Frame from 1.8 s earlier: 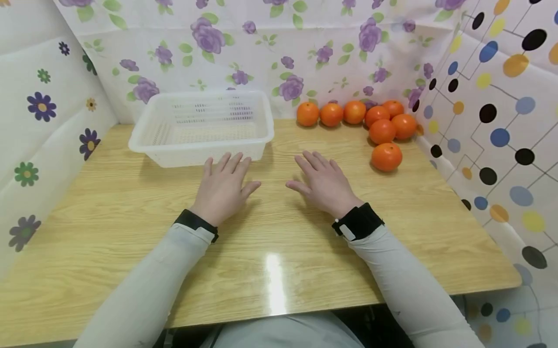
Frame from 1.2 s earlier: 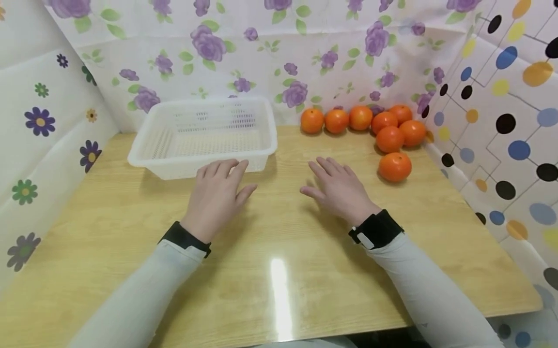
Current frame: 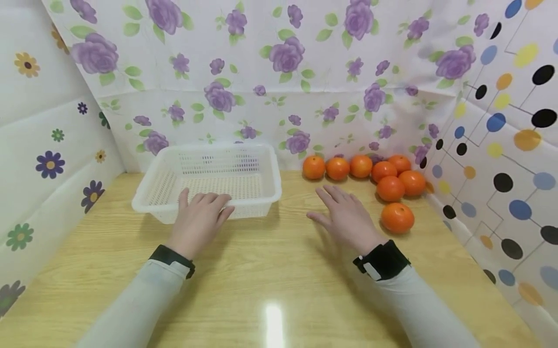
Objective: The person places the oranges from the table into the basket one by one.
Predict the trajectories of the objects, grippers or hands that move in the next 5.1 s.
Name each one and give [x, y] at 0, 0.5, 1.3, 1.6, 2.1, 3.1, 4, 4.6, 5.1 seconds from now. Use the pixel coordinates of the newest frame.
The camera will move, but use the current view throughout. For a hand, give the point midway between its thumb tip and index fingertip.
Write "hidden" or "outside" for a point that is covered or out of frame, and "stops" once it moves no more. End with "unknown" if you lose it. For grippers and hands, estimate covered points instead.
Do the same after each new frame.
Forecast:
white plastic basket: [210, 181] [225, 184] [244, 185] [246, 186] stops
orange: [397, 217] [397, 217] [397, 217] [397, 217] [397, 218] [394, 217] [354, 189] [303, 178] [280, 186]
left hand: [230, 202] [245, 204] [263, 207] [267, 210] [269, 208] [264, 206] [249, 206] [209, 209] [205, 210]
right hand: [308, 200] [315, 196] [342, 201] [367, 206] [375, 213] [380, 212] [342, 188] [295, 177] [273, 185]

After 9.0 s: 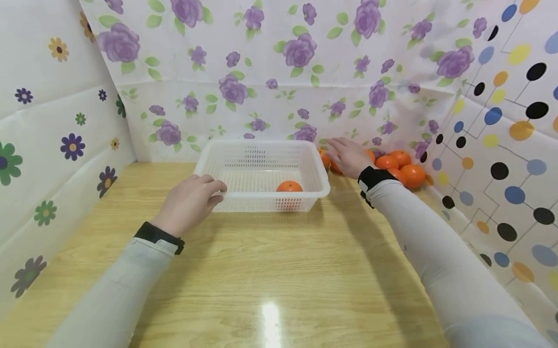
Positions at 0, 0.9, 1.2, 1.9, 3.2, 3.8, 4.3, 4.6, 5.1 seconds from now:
orange: [324, 159] [324, 155] [325, 156] [324, 157] [332, 151] [325, 140] [302, 159] [297, 168] [295, 174]
right hand: [322, 148] [315, 156] [312, 158] [310, 160] [324, 154] [316, 145] [294, 162] [290, 170] [288, 176]

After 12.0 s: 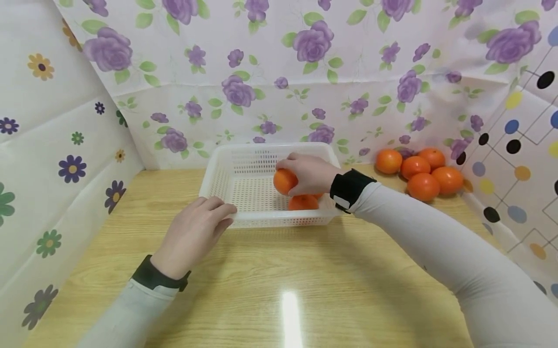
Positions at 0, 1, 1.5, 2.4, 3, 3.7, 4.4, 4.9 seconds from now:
orange: [286, 181] [282, 200] [279, 205] stops
right hand: [279, 182] [277, 203] [275, 199] [332, 169] [344, 170] [376, 165] [370, 163] [370, 163]

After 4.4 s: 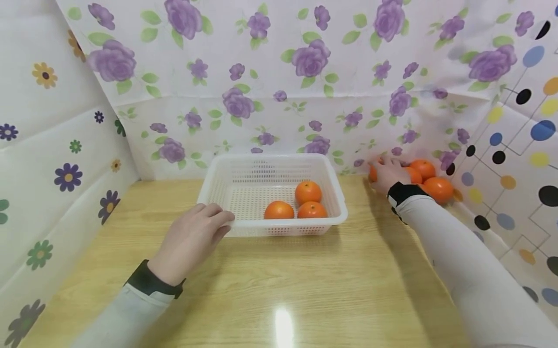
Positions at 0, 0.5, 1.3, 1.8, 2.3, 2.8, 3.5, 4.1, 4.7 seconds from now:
orange: [379, 171] [379, 172] [379, 171] [379, 172] [372, 175] [365, 178] [359, 175] [356, 171] [337, 167]

